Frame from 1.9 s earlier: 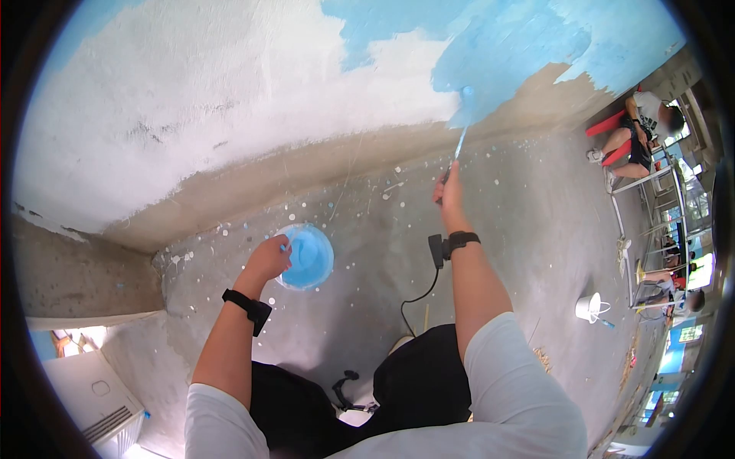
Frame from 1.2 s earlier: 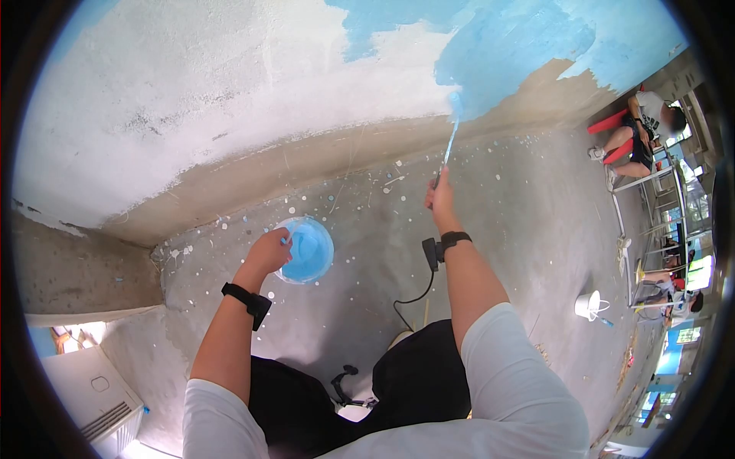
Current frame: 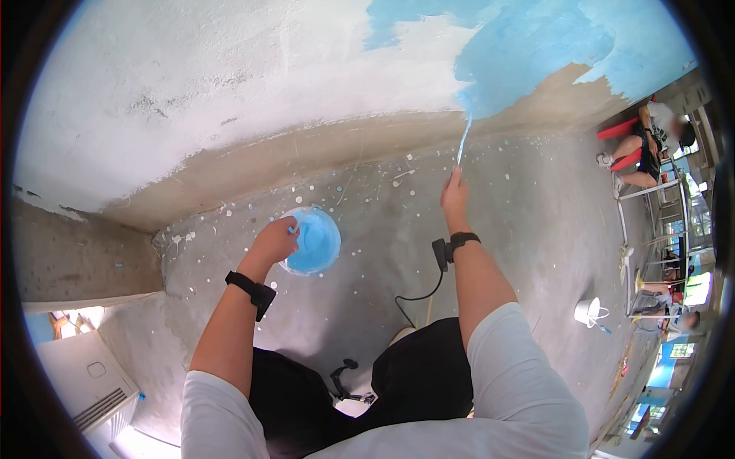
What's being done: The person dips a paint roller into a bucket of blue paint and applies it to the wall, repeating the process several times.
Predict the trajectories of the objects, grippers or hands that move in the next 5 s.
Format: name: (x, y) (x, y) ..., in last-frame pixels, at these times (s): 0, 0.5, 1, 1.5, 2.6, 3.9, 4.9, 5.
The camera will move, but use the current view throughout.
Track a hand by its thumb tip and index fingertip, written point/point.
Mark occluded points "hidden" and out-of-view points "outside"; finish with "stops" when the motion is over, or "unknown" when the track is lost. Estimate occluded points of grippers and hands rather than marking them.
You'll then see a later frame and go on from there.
right hand: (461, 165)/(448, 183) (458, 164)/(447, 183) (460, 165)/(450, 184) (461, 165)/(454, 182) (461, 155)/(454, 170) (455, 168)/(439, 189) (464, 151)/(442, 165) (456, 157)/(435, 173)

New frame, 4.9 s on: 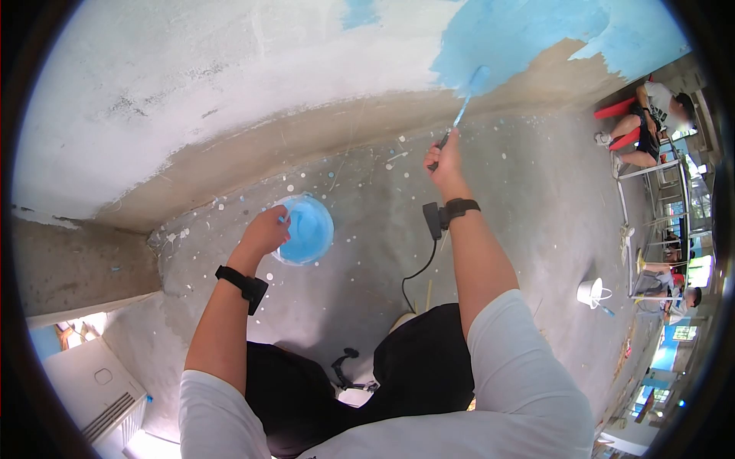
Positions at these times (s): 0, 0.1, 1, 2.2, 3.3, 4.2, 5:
small paint roller: (459, 117) (450, 118) (461, 122) (460, 119) (490, 37) (468, 75) (469, 43)
right hand: (456, 130)/(434, 145) (448, 136)/(427, 153) (454, 152)/(451, 172) (455, 141)/(440, 160) (470, 82)/(456, 92) (456, 123)/(456, 126) (456, 99)/(457, 105)

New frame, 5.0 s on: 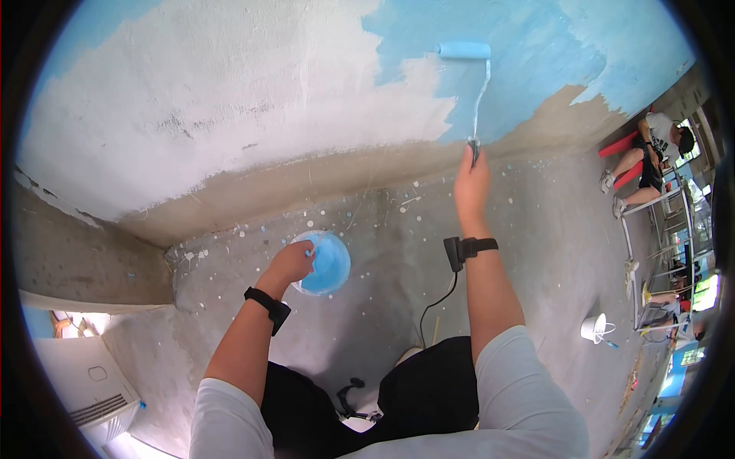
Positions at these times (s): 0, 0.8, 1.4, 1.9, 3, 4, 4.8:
small paint roller: (479, 99) (445, 179) (351, 252) (334, 258) (342, 258) (342, 250) (347, 252)
left hand: (308, 257)/(310, 258) (305, 257)/(303, 256) (290, 251)/(290, 248) (294, 251)/(294, 248) stops
right hand: (467, 151)/(467, 155) (449, 211)/(454, 224) (386, 254)/(400, 253) (362, 258)/(364, 253) (377, 255)/(378, 250) (373, 253)/(374, 245) (380, 251)/(386, 247)

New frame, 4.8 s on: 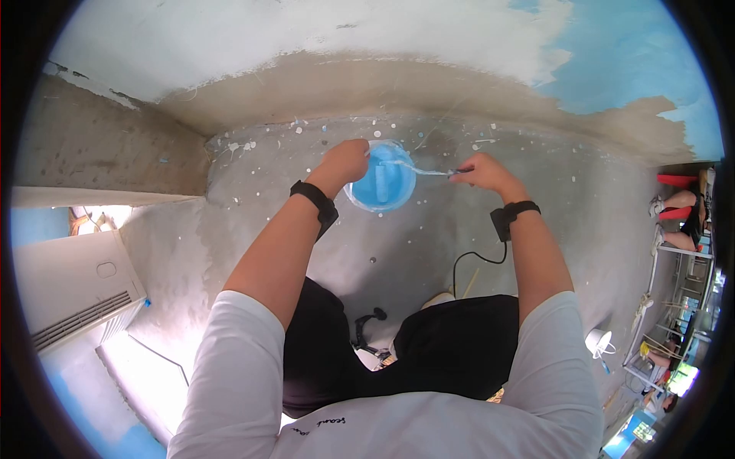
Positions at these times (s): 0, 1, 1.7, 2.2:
small paint roller: (418, 171) (431, 166) (574, 87) (561, 114)
right hand: (455, 180)/(461, 178) (474, 183)/(483, 191) (561, 123)/(551, 136) (553, 143)/(540, 155)

